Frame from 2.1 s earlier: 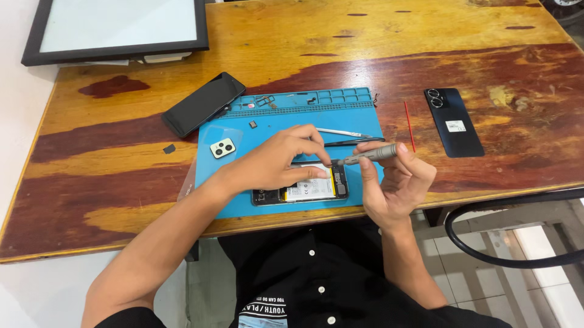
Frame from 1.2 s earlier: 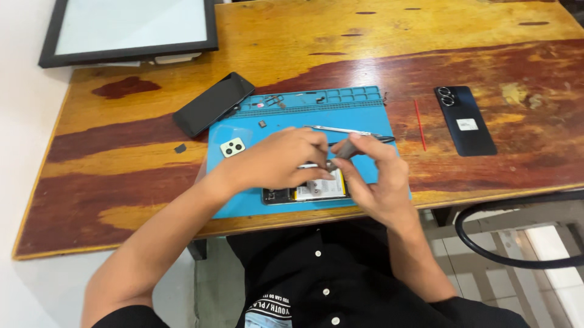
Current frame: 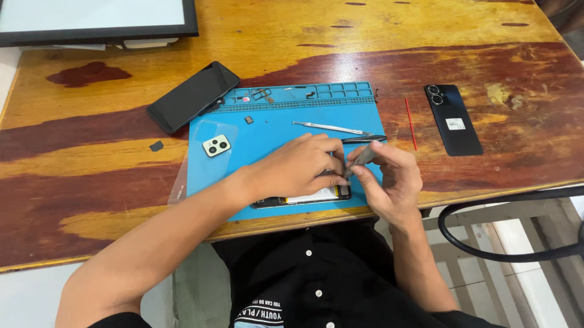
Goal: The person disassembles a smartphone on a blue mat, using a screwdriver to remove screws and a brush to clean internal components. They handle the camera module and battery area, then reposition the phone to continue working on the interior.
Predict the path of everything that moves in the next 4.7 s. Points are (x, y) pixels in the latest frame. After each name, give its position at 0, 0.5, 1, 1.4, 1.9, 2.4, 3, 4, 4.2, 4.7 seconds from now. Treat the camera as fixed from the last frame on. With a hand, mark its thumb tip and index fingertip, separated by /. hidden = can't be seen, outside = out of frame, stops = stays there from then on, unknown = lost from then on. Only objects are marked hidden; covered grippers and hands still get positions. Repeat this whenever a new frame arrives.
gray precision screwdriver: (361, 159) (360, 165) (357, 166) (357, 164) (355, 166) (348, 164) (350, 168) (352, 168) (354, 163) (367, 150)
left hand: (343, 188)/(337, 182) (284, 114)/(281, 108) (263, 123)/(265, 115) (264, 124)/(261, 117) (265, 122)/(260, 116) (265, 122)/(259, 116) (267, 121)/(262, 115) (274, 106)/(264, 110) (284, 115)/(276, 116) (316, 128)/(306, 143)
right hand: (354, 167)/(374, 143) (361, 178)/(373, 156) (356, 177)/(371, 156) (350, 177)/(369, 152) (353, 175)/(369, 153) (353, 170)/(355, 151) (357, 170)/(357, 156) (344, 176)/(361, 160) (343, 174)/(367, 153) (359, 150)/(405, 152)

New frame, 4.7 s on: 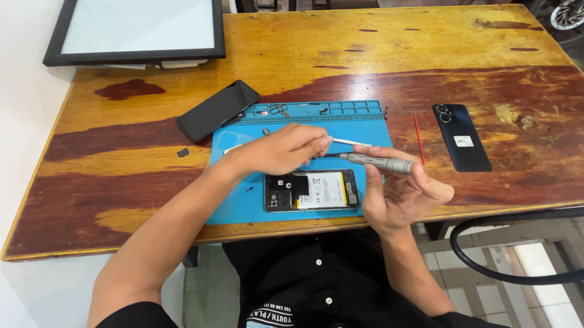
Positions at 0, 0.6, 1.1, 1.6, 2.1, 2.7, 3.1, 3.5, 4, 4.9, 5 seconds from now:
gray precision screwdriver: (375, 162) (368, 161) (355, 159) (315, 160) (313, 159) (314, 161) (317, 162) (322, 160) (334, 160) (333, 168) (332, 170)
left hand: (328, 141)/(319, 156) (334, 147)/(323, 162) (314, 158)/(313, 166) (282, 176)/(294, 177) (289, 174)/(301, 173) (289, 173)/(300, 173) (289, 172)/(300, 173) (284, 181)/(299, 175) (294, 178)/(296, 173) stops
right hand: (368, 162)/(411, 164) (361, 162)/(397, 163) (348, 163)/(385, 154) (310, 166)/(327, 145) (308, 167)/(321, 146) (309, 167)/(324, 147) (310, 169)/(326, 149) (316, 168)/(337, 147) (327, 166)/(359, 150) (326, 174)/(360, 164) (324, 175)/(356, 162)

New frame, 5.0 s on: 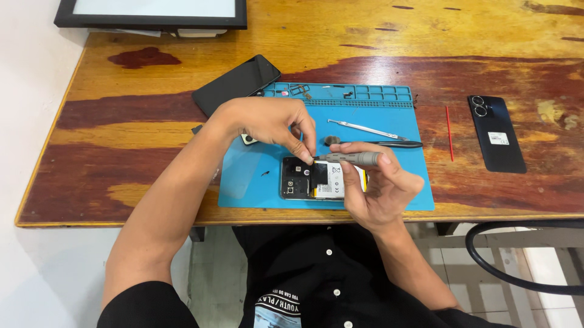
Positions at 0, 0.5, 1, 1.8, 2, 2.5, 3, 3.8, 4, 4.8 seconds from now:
gray precision screwdriver: (353, 159) (337, 150) (332, 150) (325, 148) (327, 147) (328, 149) (327, 146) (363, 142) (387, 141) (382, 139)
left hand: (308, 164)/(313, 160) (301, 169)/(313, 163) (301, 166)/(314, 159) (295, 116)/(304, 101) (296, 119)/(305, 109) (304, 112)/(301, 108) (315, 110)/(308, 105) (329, 104)/(322, 114) (335, 113)/(326, 127) (341, 120)/(328, 136)
right hand: (343, 163)/(382, 153) (328, 156)/(350, 139) (324, 157)/(342, 139) (321, 171)/(333, 139) (324, 167)/(338, 138) (321, 162)/(335, 142) (322, 157)/(334, 137) (349, 147)/(383, 137) (381, 144)/(425, 152) (374, 143)/(414, 149)

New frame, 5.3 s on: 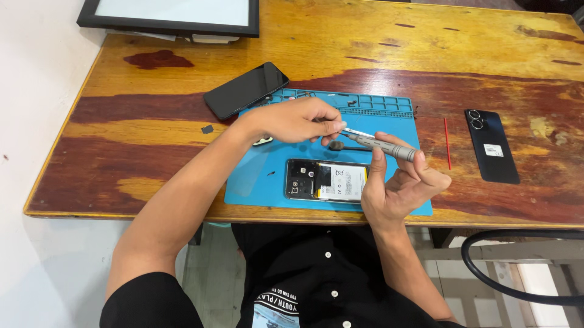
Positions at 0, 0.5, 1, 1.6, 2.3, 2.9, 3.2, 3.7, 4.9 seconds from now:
gray precision screwdriver: (383, 146) (374, 146) (334, 157) (325, 157) (292, 155) (286, 158) hidden hidden hidden
pale camera lens cover: (263, 140) (263, 140) (263, 140) (263, 140) (263, 140) (260, 136) (261, 140) (268, 141) (287, 123)
left hand: (343, 127)/(328, 143) (333, 135)/(326, 148) (301, 165)/(291, 167) (313, 139)/(298, 148) (291, 113)/(287, 112) (254, 153)/(244, 121) (257, 154)/(245, 129) (261, 154)/(254, 131) (283, 120)/(277, 113)
right hand: (375, 150)/(411, 156) (370, 151)/(408, 149) (328, 165)/(353, 144) (320, 165)/(338, 145) (287, 161)/(285, 141) (278, 169)/(279, 147) (285, 169)/(292, 147) (283, 167)/(289, 149) (293, 171)/(284, 157)

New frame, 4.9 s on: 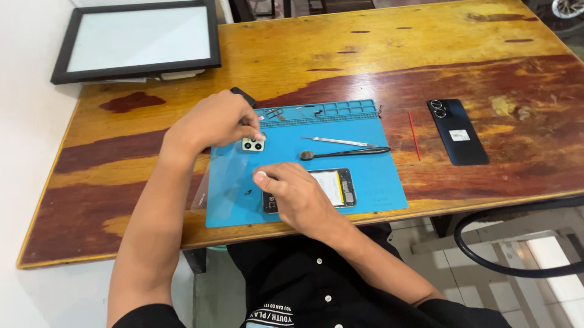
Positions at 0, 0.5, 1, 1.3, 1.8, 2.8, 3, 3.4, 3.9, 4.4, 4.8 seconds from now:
gray precision screwdriver: hidden (283, 164) (360, 148) (353, 149) (346, 150) (347, 152) (390, 133) (380, 138) (364, 169) (341, 183) (322, 187)
black cleaning brush: (345, 153) (345, 153) (345, 153) (345, 153) (345, 153) (345, 153) (345, 153) (342, 155) (332, 189) (316, 207) (298, 212)
pale camera lens cover: (253, 143) (261, 143) (283, 194) (282, 201) stops
left hand: (260, 139)/(253, 133) (270, 136)/(264, 130) (287, 187)/(286, 183) (286, 198)/(285, 190) (282, 213)/(289, 193) (278, 214)/(282, 195) (279, 213)/(281, 195) (281, 212)/(275, 176) (277, 199)/(267, 165) (271, 200)/(263, 166) (271, 201)/(263, 167)
right hand: (273, 187)/(257, 176) (284, 172)/(288, 154) (364, 147)/(384, 126) (354, 153)/(373, 129) (347, 153)/(364, 131) (347, 155)/(369, 134) (384, 137)/(398, 120) (360, 160)/(358, 147) (352, 185)/(365, 182) (330, 203)/(347, 196) (312, 213)/(329, 205)

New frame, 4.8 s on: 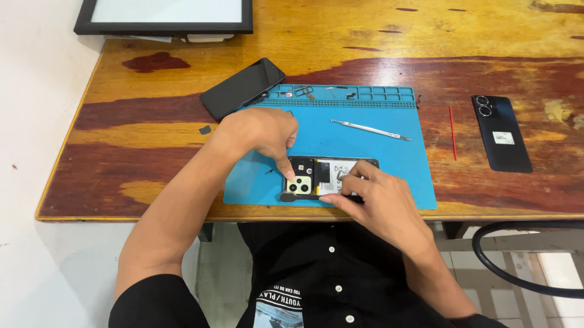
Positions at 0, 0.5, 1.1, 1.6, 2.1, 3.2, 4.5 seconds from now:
gray precision screwdriver: (342, 175) (375, 175) (357, 175) (350, 165) (347, 167) (346, 151) (424, 168)
black cleaning brush: (318, 198) (349, 200) (331, 194) (326, 184) (325, 188) (330, 168) (395, 180)
left hand: (287, 182)/(282, 146) (287, 183)/(283, 147) (288, 183)/(283, 150) (304, 170)/(289, 145) (313, 163)/(287, 146) (319, 137)/(281, 144) (321, 162)/(290, 145)
right hand: (329, 199)/(347, 194) (358, 199)/(379, 194) (341, 196)/(359, 190) (337, 186)/(361, 183) (337, 188)/(359, 183) (329, 168)/(351, 166) (406, 180)/(431, 183)

